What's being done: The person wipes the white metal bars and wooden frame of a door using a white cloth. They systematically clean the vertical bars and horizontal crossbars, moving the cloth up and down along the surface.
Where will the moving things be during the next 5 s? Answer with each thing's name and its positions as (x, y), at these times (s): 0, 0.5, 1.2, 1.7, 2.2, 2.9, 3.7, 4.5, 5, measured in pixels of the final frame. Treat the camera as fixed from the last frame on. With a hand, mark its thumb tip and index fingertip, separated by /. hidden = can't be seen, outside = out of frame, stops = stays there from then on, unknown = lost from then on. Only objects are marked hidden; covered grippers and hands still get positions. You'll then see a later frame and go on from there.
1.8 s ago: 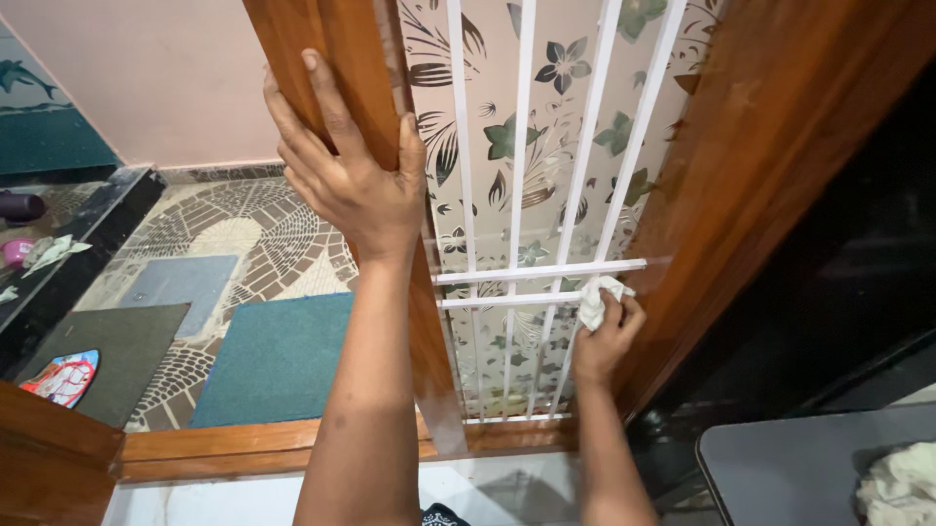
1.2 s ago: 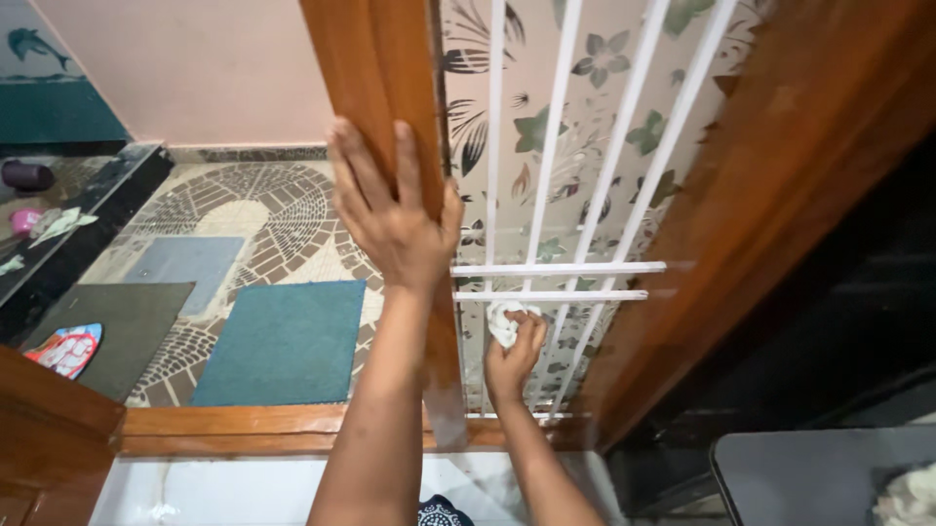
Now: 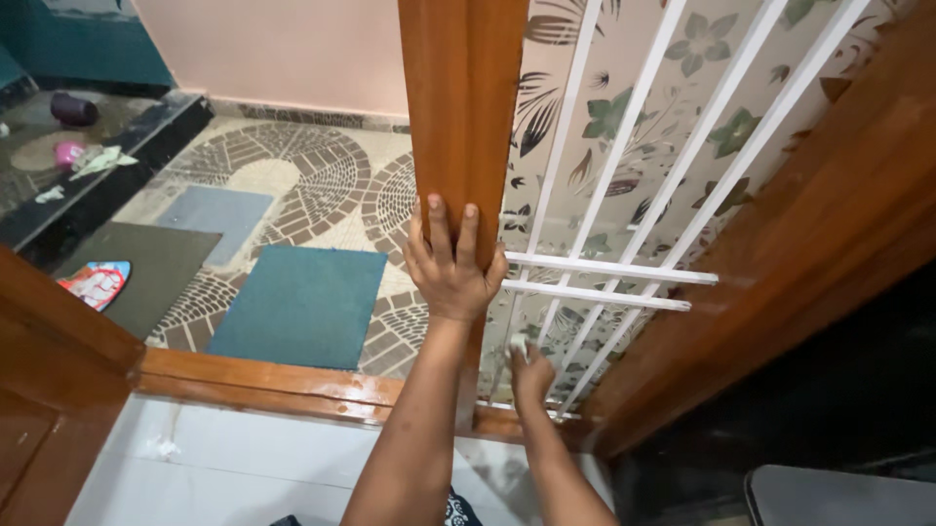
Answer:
small white wiping cloth: (518, 345) (517, 332) (523, 286) (525, 347) (554, 320) (562, 320) (568, 374) (589, 348) (571, 371)
right hand: (514, 347)/(527, 342) (517, 338)/(522, 328) (518, 309)/(523, 273) (532, 362)/(534, 349) (572, 304)/(568, 294) (566, 326)/(573, 320) (588, 384)/(579, 371) (578, 336)/(609, 324) (561, 388)/(587, 364)

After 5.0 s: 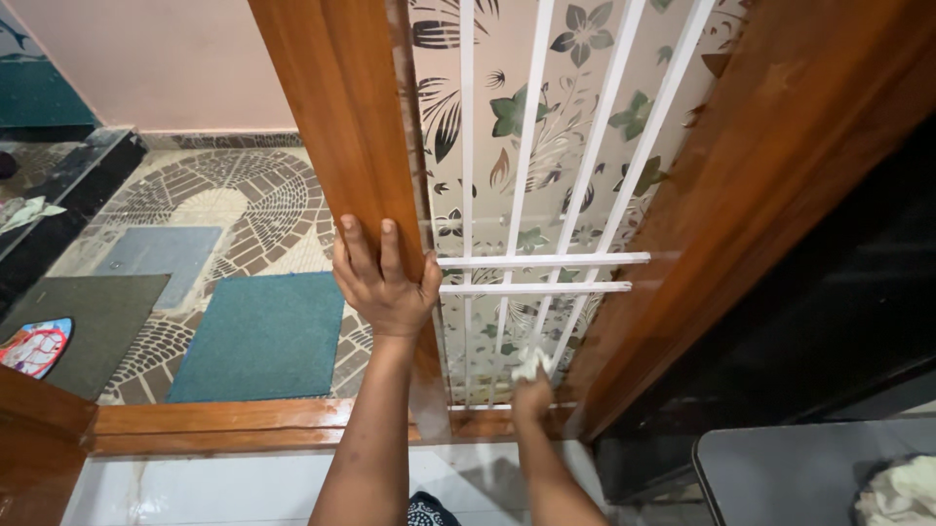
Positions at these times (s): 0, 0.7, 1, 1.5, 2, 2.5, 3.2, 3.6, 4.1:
small white wiping cloth: (531, 364) (598, 283) (554, 346) (556, 348) (600, 303) (560, 344) (481, 293) (470, 365) (478, 315)
right hand: (523, 382)/(545, 354) (593, 296)/(598, 284) (576, 329)/(567, 321) (580, 327)/(569, 324) (575, 313)/(586, 295) (582, 338)/(576, 342) (460, 311)/(473, 295) (473, 344)/(469, 337) (472, 319)/(479, 310)

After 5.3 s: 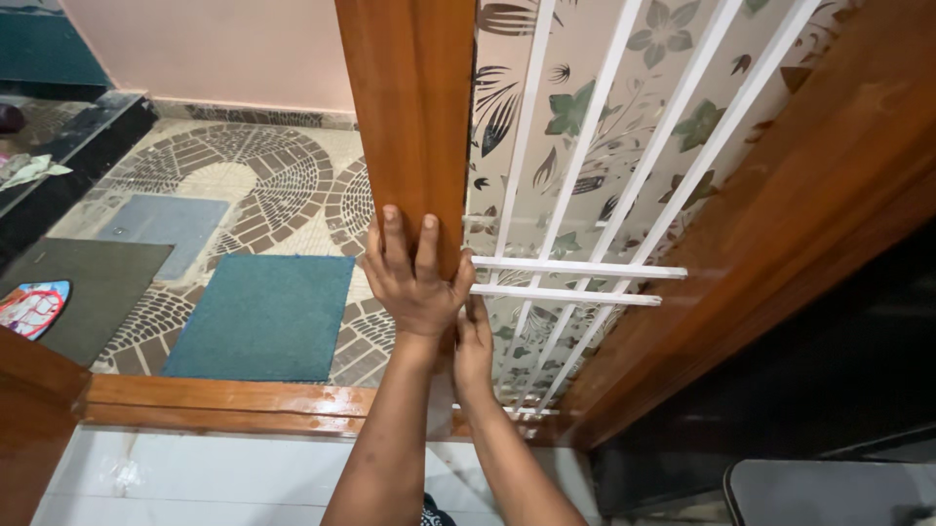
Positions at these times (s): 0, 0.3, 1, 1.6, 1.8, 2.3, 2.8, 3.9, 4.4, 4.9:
small white wiping cloth: (476, 328) (469, 330) (470, 343) (465, 314) (450, 300) outside (495, 138) (680, 282) (634, 310) (596, 347)
left hand: (465, 248)/(429, 217) (464, 246)/(428, 218) (467, 247)/(432, 218) (476, 335)/(442, 292) (481, 342)/(468, 293) (506, 70)/(567, 12) (501, 223)/(498, 164) (713, 340)/(692, 296) (652, 343)/(640, 307) (617, 377)/(608, 332)
right hand: (465, 317)/(465, 294) (465, 352)/(465, 325) (466, 370)/(466, 339) (482, 350)/(474, 335) (473, 315)/(476, 290) (619, 127)/(614, 121) (623, 226)/(623, 178) outside (720, 276)/(799, 225) (697, 262)/(796, 223)

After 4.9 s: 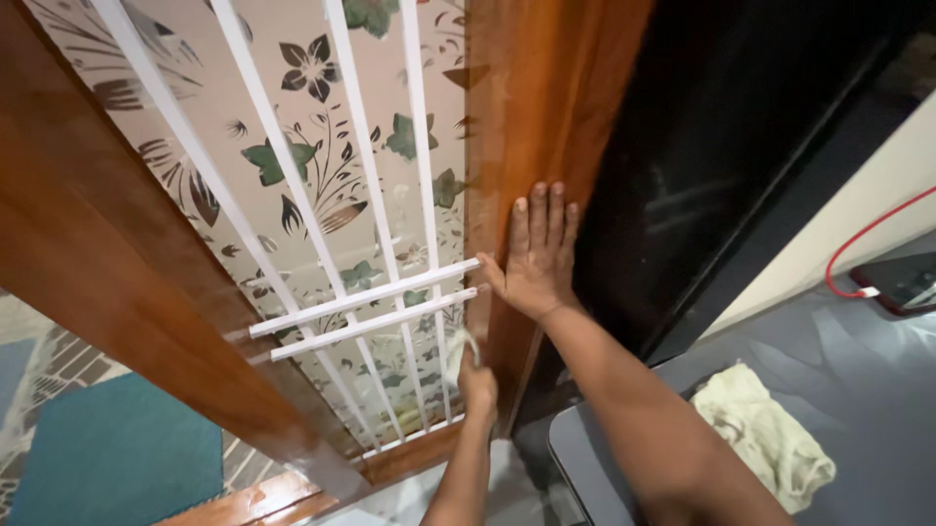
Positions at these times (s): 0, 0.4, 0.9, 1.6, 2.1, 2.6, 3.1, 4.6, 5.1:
small white wiping cloth: (461, 351) (466, 355) (464, 352) (518, 332) (442, 331) (436, 331) (441, 376) (377, 276) (408, 270)
left hand: (486, 370)/(467, 332) (485, 364)/(480, 342) (489, 367)/(469, 343) (532, 357)/(539, 338) (453, 368)/(461, 346) (440, 348)/(427, 329) (446, 381)/(430, 364) (439, 301)/(421, 272) (430, 305)/(425, 278)
right hand: (481, 254)/(523, 199) (482, 254)/(524, 200) (481, 252)/(524, 200) (491, 244)/(508, 200) (483, 251)/(501, 204) (478, 249)/(514, 202) stops

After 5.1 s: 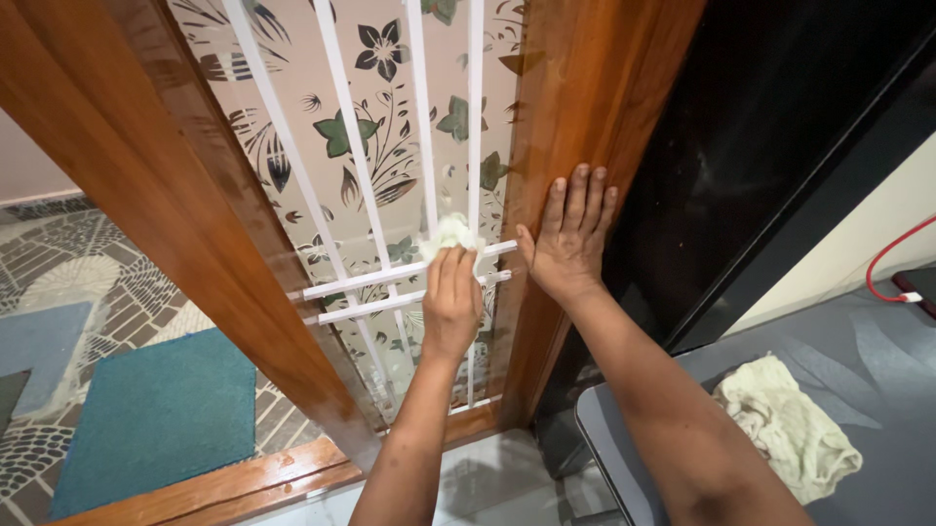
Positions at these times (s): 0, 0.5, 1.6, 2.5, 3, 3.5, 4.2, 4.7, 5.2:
small white wiping cloth: (452, 238) (428, 253) hidden (482, 248) (484, 246) (435, 276) (436, 263) (437, 264) (369, 288)
left hand: (469, 274)/(467, 247) (466, 263)/(462, 248) (467, 267)/(461, 246) (508, 274)/(510, 236) (510, 271)/(511, 233) (475, 289)/(470, 261) (448, 272)/(424, 249) (441, 273)/(427, 268) (407, 291)/(366, 247)
right hand: (520, 225)/(563, 179) (520, 224)/(565, 178) (520, 225)/(564, 177) (522, 224)/(568, 177) (521, 224)/(566, 174) (522, 235)/(562, 178) (498, 247)/(471, 219) (509, 245)/(482, 211) (505, 247)/(477, 218)

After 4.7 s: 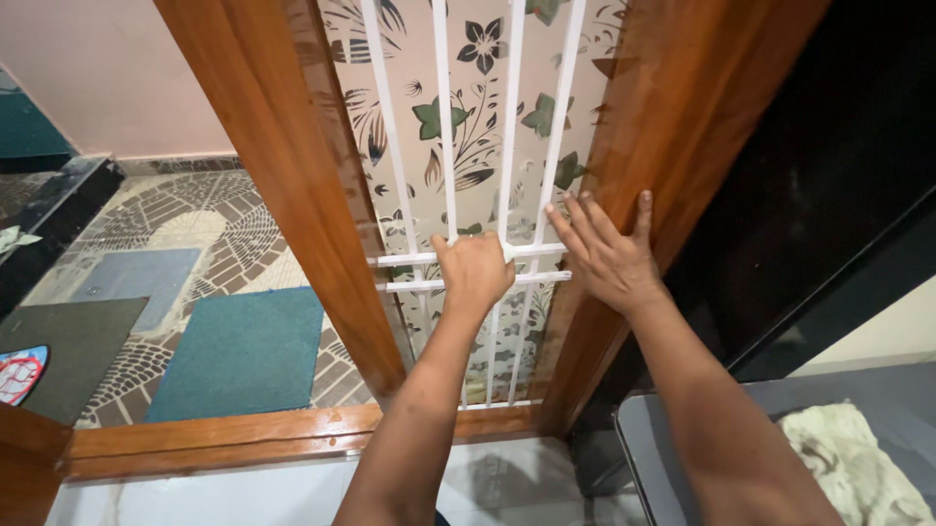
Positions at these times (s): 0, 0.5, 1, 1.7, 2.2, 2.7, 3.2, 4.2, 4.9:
small white wiping cloth: (502, 250) (437, 261) (448, 257) (399, 245) (423, 278) (436, 281) (425, 297) (484, 289) (505, 287)
left hand: (504, 259)/(492, 252) (470, 270)/(440, 223) (467, 276)/(452, 240) (428, 259)/(412, 212) (450, 310)/(451, 280) (474, 288)/(448, 270) (425, 317)/(429, 290) (481, 317)/(486, 285) (501, 321)/(509, 293)

